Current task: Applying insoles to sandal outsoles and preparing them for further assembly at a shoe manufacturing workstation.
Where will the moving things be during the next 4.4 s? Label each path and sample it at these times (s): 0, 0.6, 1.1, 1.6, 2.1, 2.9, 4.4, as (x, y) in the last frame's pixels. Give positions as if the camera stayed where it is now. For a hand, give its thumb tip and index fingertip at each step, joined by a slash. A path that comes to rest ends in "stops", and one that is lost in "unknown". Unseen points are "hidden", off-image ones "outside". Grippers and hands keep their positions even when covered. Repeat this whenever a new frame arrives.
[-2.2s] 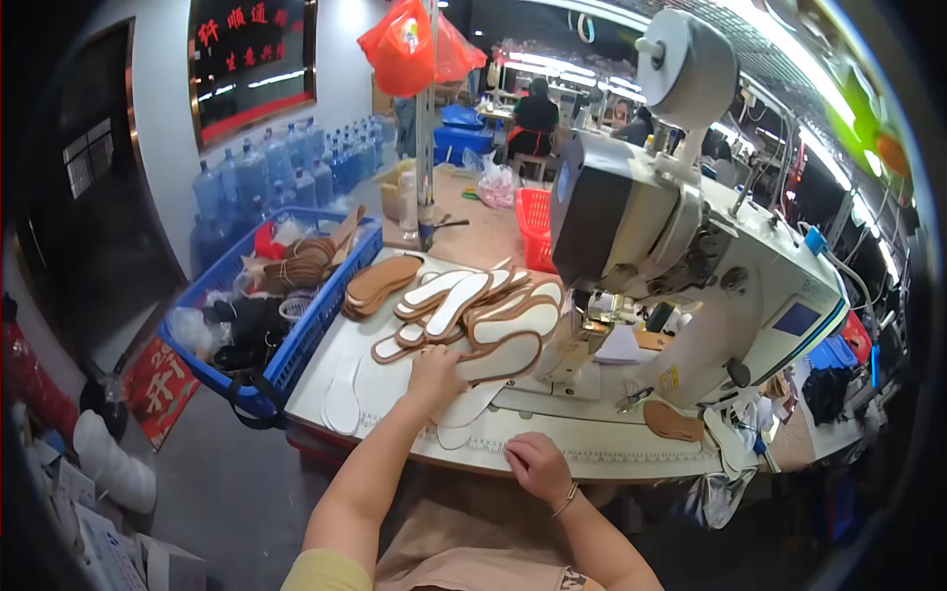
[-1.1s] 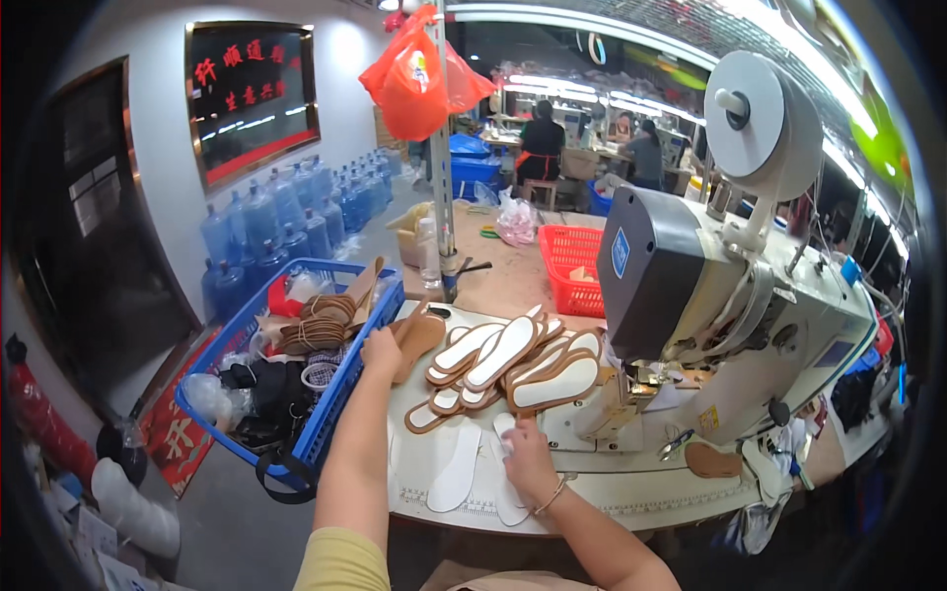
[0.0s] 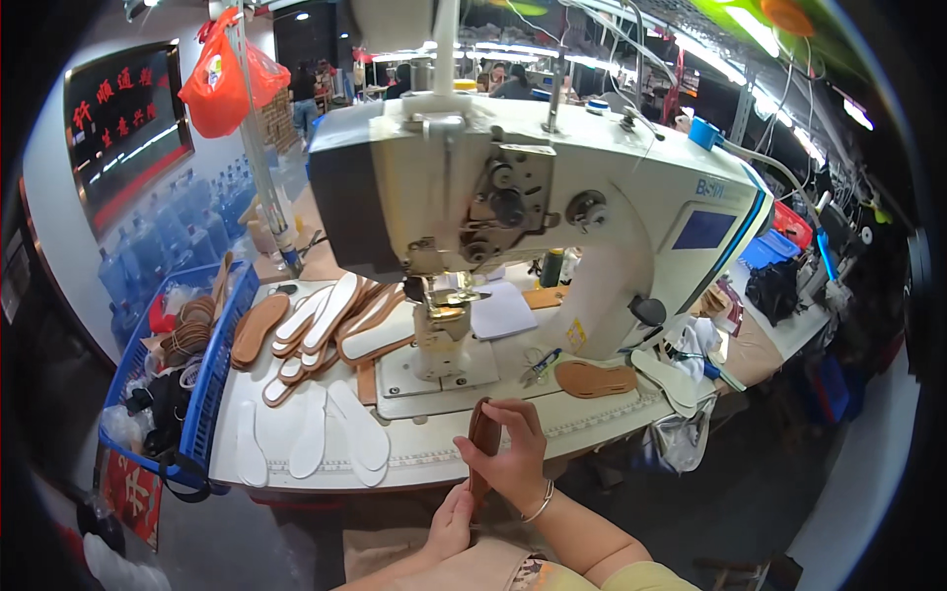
brown sandal outsole: (482, 445) (472, 392) (450, 411) stops
brown sandal outsole: (490, 445) (541, 438) (493, 451) stops
white insole: (360, 424) (360, 424) (360, 424) (360, 424) (360, 424) (365, 377) (468, 469)
left hand: (465, 493)/(479, 478) (454, 432)/(439, 396) (390, 567)/(368, 560) outside (438, 515)/(432, 489) (336, 376)/(331, 354) (454, 468)/(453, 456)
right hand: (458, 441)/(488, 407) (583, 397)/(589, 401) (558, 453)/(568, 440) (548, 581)/(557, 577) (497, 496)/(503, 460) (417, 451)/(412, 417) (467, 472)/(463, 463)

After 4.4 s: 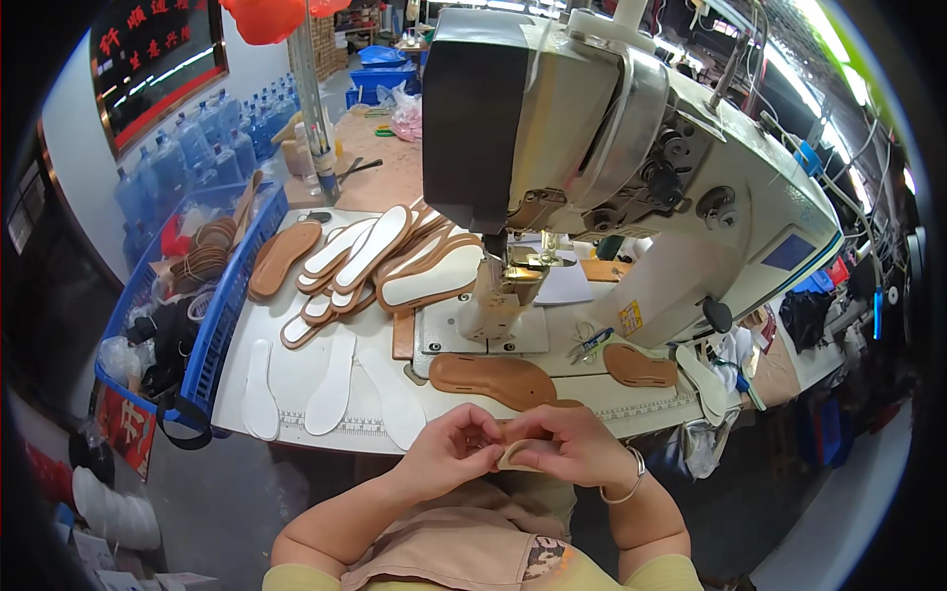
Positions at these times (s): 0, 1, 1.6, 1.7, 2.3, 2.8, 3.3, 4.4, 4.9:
white insole: (516, 454) (516, 452) (510, 409) (513, 404) (521, 369) (503, 382) (503, 382) (493, 381) (490, 382)
left hand: (500, 451)/(500, 437) (512, 466)/(508, 459) (473, 436)/(469, 424) (472, 435)/(465, 414) (489, 448)/(485, 455) (470, 488)/(475, 481) (466, 451)/(465, 441) (473, 415)/(482, 379) (475, 409)/(482, 381)
right hand: (516, 458)/(513, 448) (535, 445)/(529, 422) (515, 413)/(513, 406) (520, 394)/(523, 395) (515, 366)/(518, 367) (489, 374)/(497, 375) (490, 373)/(498, 372) (556, 377)/(561, 383) (568, 382)/(574, 384)

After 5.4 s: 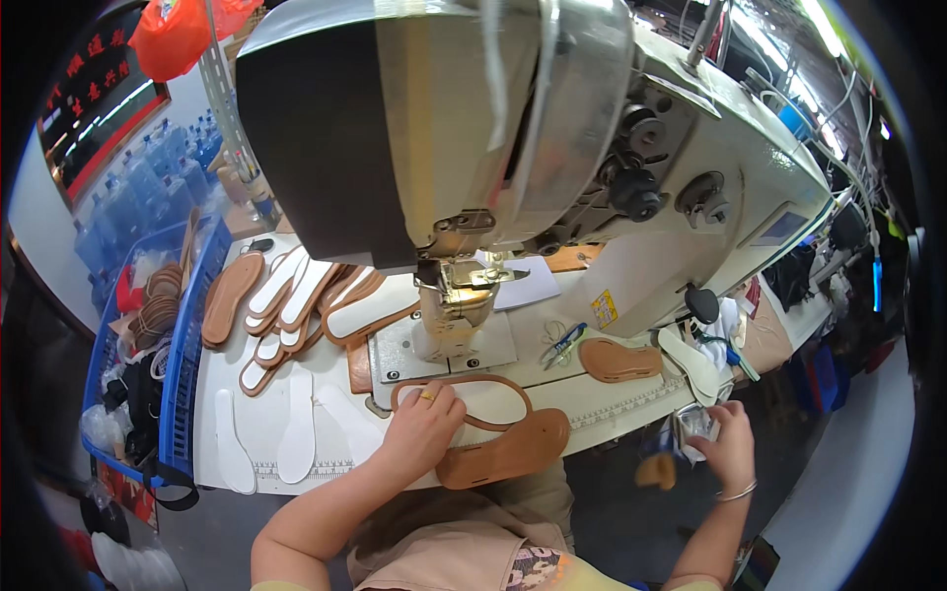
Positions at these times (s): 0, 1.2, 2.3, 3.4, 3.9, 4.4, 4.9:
brown sandal outsole: (465, 405) (412, 404) (309, 307) stops
brown sandal outsole: (505, 454) (560, 414) hidden (473, 426) stops
white insole: (466, 402) (415, 396) (309, 302) stops
white insole: (354, 421) (354, 421) hidden (444, 505) (447, 499) (457, 510) (631, 493)
left hand: (447, 424)/(451, 400) (416, 415)/(430, 379) (408, 497)/(411, 485) (434, 505)/(440, 495) (444, 497)/(441, 479) (470, 485)/(472, 471) (265, 301)/(234, 276)
right hand: (694, 442)/(711, 414) (591, 430)/(579, 416) (444, 510)/(435, 474) (448, 511)/(456, 501) (452, 505)/(453, 486) (468, 513)/(464, 508) (649, 463)/(661, 438)

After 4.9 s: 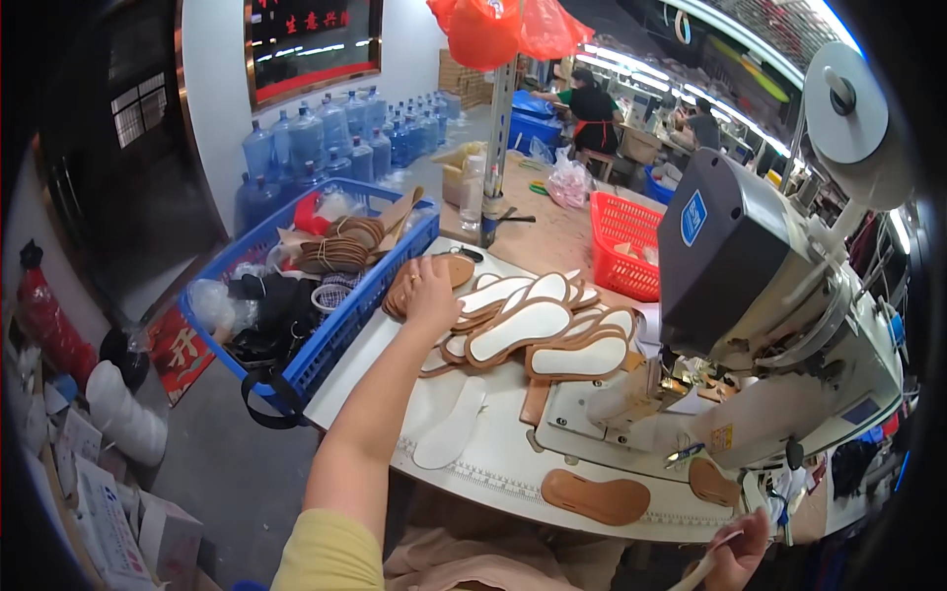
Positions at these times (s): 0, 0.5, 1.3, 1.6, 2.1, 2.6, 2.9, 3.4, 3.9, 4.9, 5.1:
brown sandal outsole: (429, 281) (425, 258) (587, 503) stops
white insole: (707, 563) (685, 575) (609, 563) (568, 555) (588, 512) (587, 507) (584, 508) (587, 508) (584, 506) (573, 506) (573, 504)
yellow-brown backing paper: hidden hidden hidden hidden hidden hidden hidden hidden hidden (673, 549) (680, 586)
left hand: (463, 304)/(446, 267) (421, 294)/(403, 265) (557, 541)/(564, 516) (546, 561)/(542, 555) (524, 526)/(528, 515) (522, 526)/(533, 513) (530, 533)/(543, 509) (517, 535)/(535, 505) (520, 540)/(541, 503) (565, 557)/(607, 520) (570, 554)/(619, 527)
right hand: (712, 557)/(735, 534) (706, 557)/(748, 502) (606, 566)/(605, 523) (577, 560)/(579, 524) (577, 505)/(580, 506) (574, 501)/(579, 503) (574, 505)/(576, 503) (627, 510)/(627, 502) (621, 509)/(622, 500) (703, 556)/(703, 555) outside/(704, 589)

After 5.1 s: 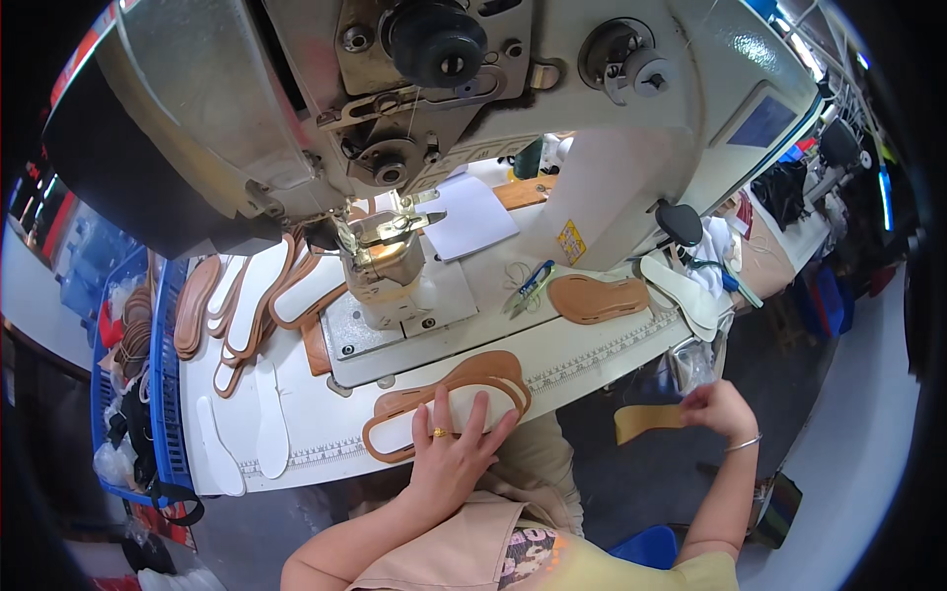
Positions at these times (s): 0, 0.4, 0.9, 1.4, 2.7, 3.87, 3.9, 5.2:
brown sandal outsole: (450, 378) (450, 378) (450, 378) (450, 378) (450, 378) (482, 388) (486, 386) (459, 390)
brown sandal outsole: (444, 420) (444, 420) (457, 419) (443, 420) (451, 422) (446, 408) (434, 401) (257, 283)
white insole: (444, 417) (444, 413) (459, 416) (447, 418) (456, 419) (446, 404) (434, 397) (257, 277)
left hand: (488, 462)/(510, 415) (474, 457)/(447, 395) (453, 454)/(428, 401) (444, 452)/(439, 423) (453, 454)/(455, 431) (434, 443)/(409, 402) (425, 440)/(400, 400) (228, 426)/(207, 422)
right hand: (683, 422)/(684, 410) (582, 423)/(585, 417) (529, 411)/(534, 402) (506, 398)/(504, 384) (503, 405)/(502, 378) (457, 443)/(501, 362) (456, 441)/(492, 363) (462, 379)/(455, 357)

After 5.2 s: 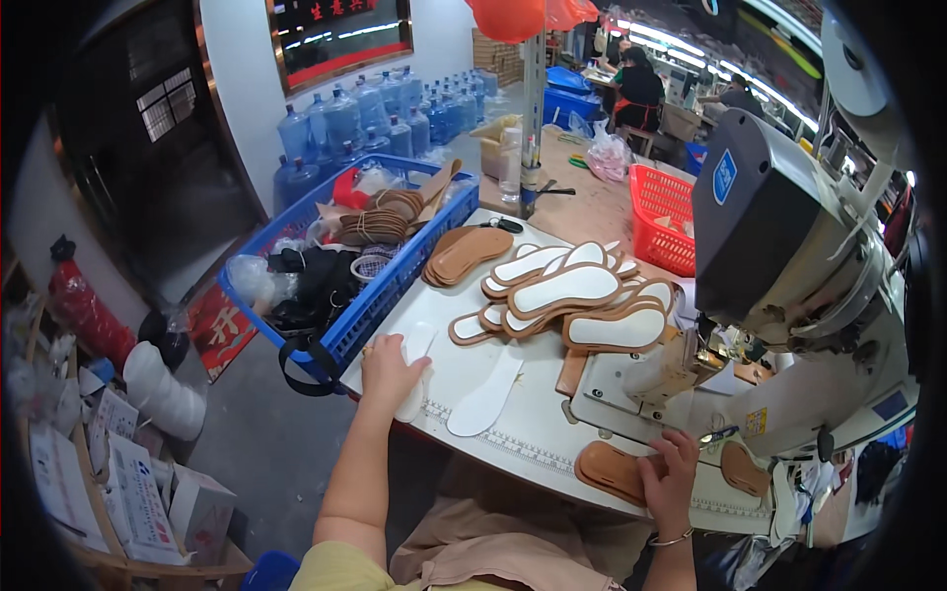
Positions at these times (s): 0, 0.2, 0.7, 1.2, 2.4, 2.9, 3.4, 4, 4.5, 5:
white insole: (413, 369) (415, 369) (420, 357) (617, 499) (616, 527) (631, 517) (636, 512) (636, 474) stops
left hand: (422, 360)/(403, 341) (431, 356)/(415, 336) (419, 339)/(416, 328) (588, 476)/(597, 466) (609, 502)/(603, 515) (620, 522)/(621, 506) (594, 505)/(597, 488) (564, 491)/(573, 482) (565, 494)/(574, 483) (582, 518)/(600, 475)
right hand: (643, 466)/(654, 448) (638, 464)/(648, 449) (625, 469)/(634, 457) (610, 478)/(617, 471) (617, 521)/(617, 518) (626, 536)/(640, 491) (650, 515)/(650, 509) (634, 475)/(633, 472) stops

